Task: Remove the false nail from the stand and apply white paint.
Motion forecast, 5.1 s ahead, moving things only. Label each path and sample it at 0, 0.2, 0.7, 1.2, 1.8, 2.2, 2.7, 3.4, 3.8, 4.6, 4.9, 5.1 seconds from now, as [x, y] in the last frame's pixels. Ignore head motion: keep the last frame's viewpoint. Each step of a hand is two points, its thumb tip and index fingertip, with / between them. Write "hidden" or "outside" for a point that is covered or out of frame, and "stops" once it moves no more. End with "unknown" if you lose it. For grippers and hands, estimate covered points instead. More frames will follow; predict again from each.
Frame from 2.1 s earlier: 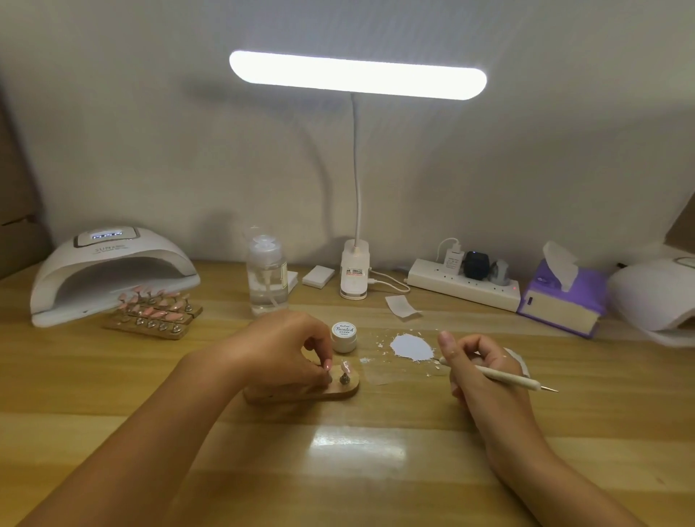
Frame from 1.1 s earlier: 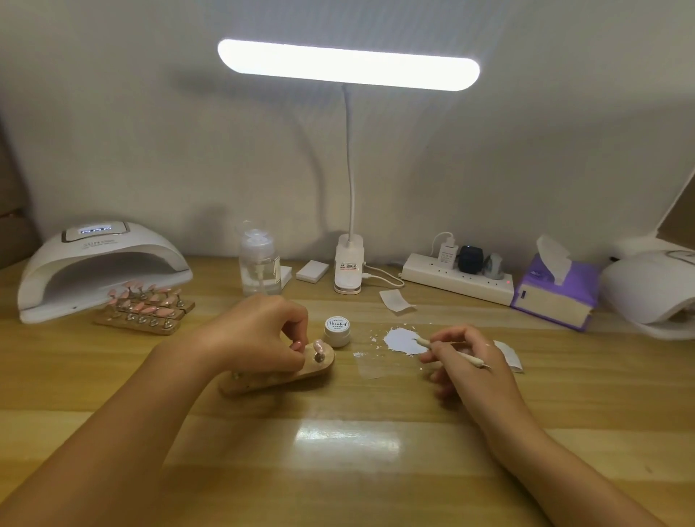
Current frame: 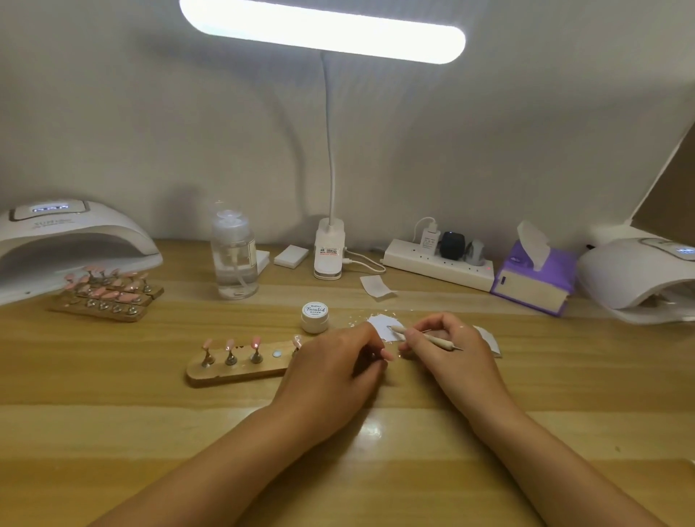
white dotting tool: [427, 338] [425, 339] [465, 334] [455, 345] [456, 345] [458, 345] [464, 345] [458, 345] [457, 346] [456, 346] [474, 340] [477, 343]
right hand: [402, 327]/[409, 331] [403, 330]/[407, 332] [412, 311]/[421, 325] [402, 340]/[417, 349] [403, 339]/[420, 348] [405, 337]/[423, 348] [409, 334]/[424, 344] [405, 342]/[422, 350] [405, 342]/[423, 353] [403, 343]/[416, 351] [419, 315]/[426, 335] [421, 300]/[422, 319]

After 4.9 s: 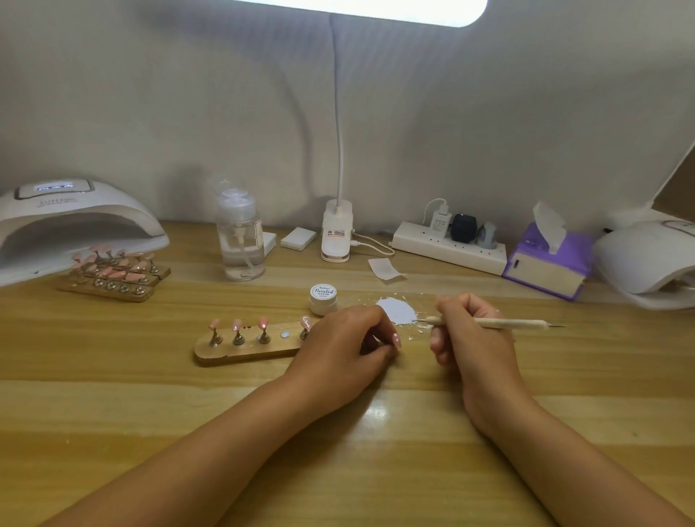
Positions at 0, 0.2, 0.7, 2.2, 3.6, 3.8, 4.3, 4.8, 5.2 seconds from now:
white dotting tool: [488, 323] [491, 325] [443, 324] [462, 333] [461, 330] [465, 330] [468, 329] [513, 324] [489, 326]
pink false nail on metal holder: [396, 341] [394, 339] [394, 340] [391, 338] [390, 338] [391, 339] [391, 338] [397, 330] [389, 319]
left hand: [395, 347]/[401, 347] [393, 345]/[399, 344] [392, 343]/[397, 342] [387, 341]/[392, 340] [388, 342]/[394, 342] [389, 342]/[394, 341] [387, 342]/[393, 341] [395, 331]/[402, 332] [396, 323]/[391, 321]
right hand: [431, 297]/[438, 317] [433, 281]/[434, 300] [415, 311]/[424, 324] [408, 326]/[425, 335] [412, 325]/[429, 339] [416, 323]/[430, 336] [419, 321]/[434, 336] [477, 273]/[470, 304] [440, 281]/[439, 299]

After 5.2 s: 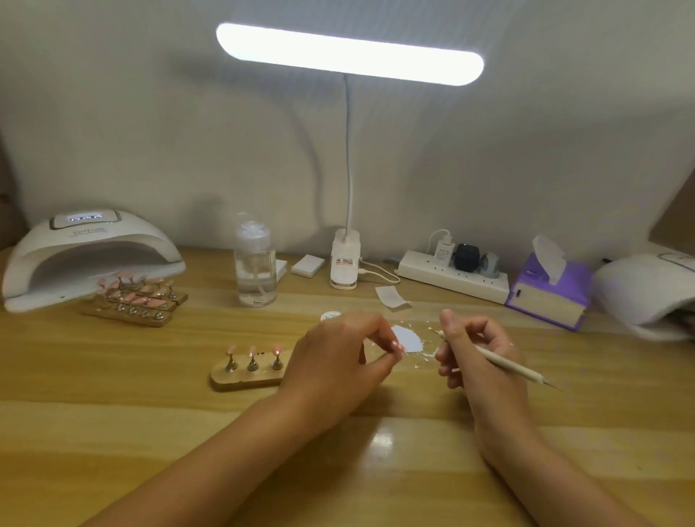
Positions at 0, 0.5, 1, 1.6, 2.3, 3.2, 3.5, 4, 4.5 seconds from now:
white dotting tool: [492, 356] [475, 362] [471, 362] [478, 361] [513, 356] [495, 358] [494, 359] [437, 385] [427, 399]
wooden nail stand: [266, 374] [266, 374] [266, 374] [266, 374] [266, 374] [266, 374] [266, 374] [308, 370] [339, 362]
pink false nail on metal holder: [396, 348] [397, 372] [397, 371] [398, 371] [405, 356] [300, 351] [295, 352] [319, 359] [360, 363]
left hand: [404, 352]/[399, 350] [401, 376]/[398, 377] [401, 376]/[399, 376] [401, 376]/[400, 377] [411, 360]/[411, 358] [305, 364]/[311, 350] [300, 370]/[304, 355] [315, 378]/[327, 342] [357, 372]/[363, 343]
right hand: [445, 312]/[444, 329] [425, 351]/[444, 363] [421, 354]/[437, 367] [425, 346]/[439, 359] [467, 316]/[465, 330] [447, 319]/[449, 344] [444, 322]/[450, 349] [384, 360]/[392, 356] [379, 374]/[385, 362]

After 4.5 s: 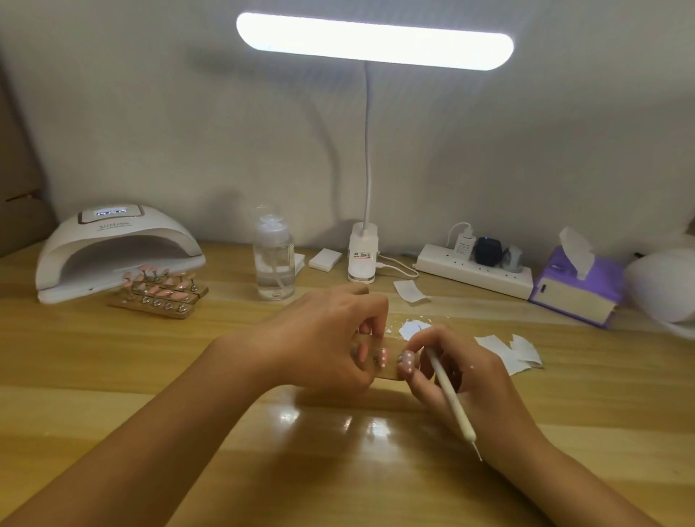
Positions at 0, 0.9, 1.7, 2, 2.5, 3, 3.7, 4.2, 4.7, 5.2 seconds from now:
white dotting tool: [451, 396] [446, 386] [445, 381] [469, 368] [490, 344] [472, 345] [493, 335] [487, 356] [482, 358] [481, 358]
wooden nail stand: [361, 356] [350, 343] [274, 347] stops
pink false nail on metal holder: [382, 358] [366, 343] [293, 334] stops
pink false nail on metal holder: hidden [347, 338] [275, 331] [279, 329] [368, 325] [411, 361] stops
left hand: [379, 367]/[385, 337] [359, 353]/[370, 323] [279, 343]/[280, 335] [280, 337]/[280, 334] [369, 333]/[372, 332] [410, 369]/[413, 363] stops
right hand: [400, 369]/[407, 358] [399, 370]/[407, 340] [411, 362]/[409, 349] [438, 334]/[413, 326] [456, 320]/[465, 324] [448, 323]/[462, 342] [465, 304]/[464, 310] [433, 344]/[448, 353] [428, 344]/[442, 355] [429, 342]/[443, 355]

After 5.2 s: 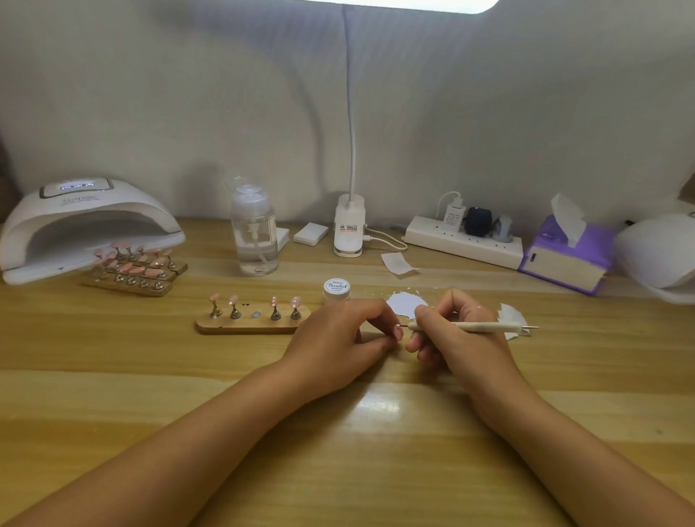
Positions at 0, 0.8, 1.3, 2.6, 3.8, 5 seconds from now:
white dotting tool: [468, 326] [453, 317] [453, 318] [468, 326] stops
right hand: [415, 312]/[429, 325] [428, 302]/[438, 311] [428, 305]/[436, 312] [415, 312]/[427, 327] stops

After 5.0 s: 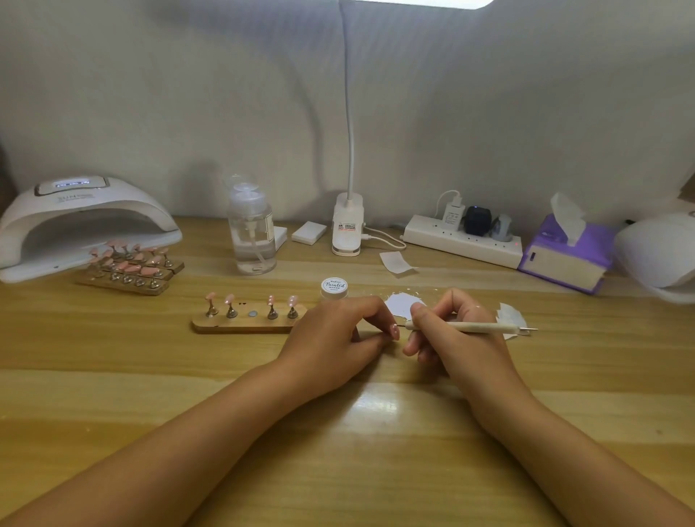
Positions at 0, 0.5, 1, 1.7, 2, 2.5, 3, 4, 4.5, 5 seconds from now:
white dotting tool: [465, 327] [473, 307] [460, 316] [470, 323] [466, 327] [464, 326] [466, 326] [466, 325] [462, 327] [477, 321]
right hand: [411, 307]/[426, 324] [443, 277]/[447, 290] [430, 299]/[440, 314] [410, 299]/[428, 314] [416, 322]/[435, 330] [417, 322]/[432, 329] [417, 320]/[435, 329] [412, 309]/[428, 324] [410, 310]/[422, 325] [426, 291]/[438, 315]

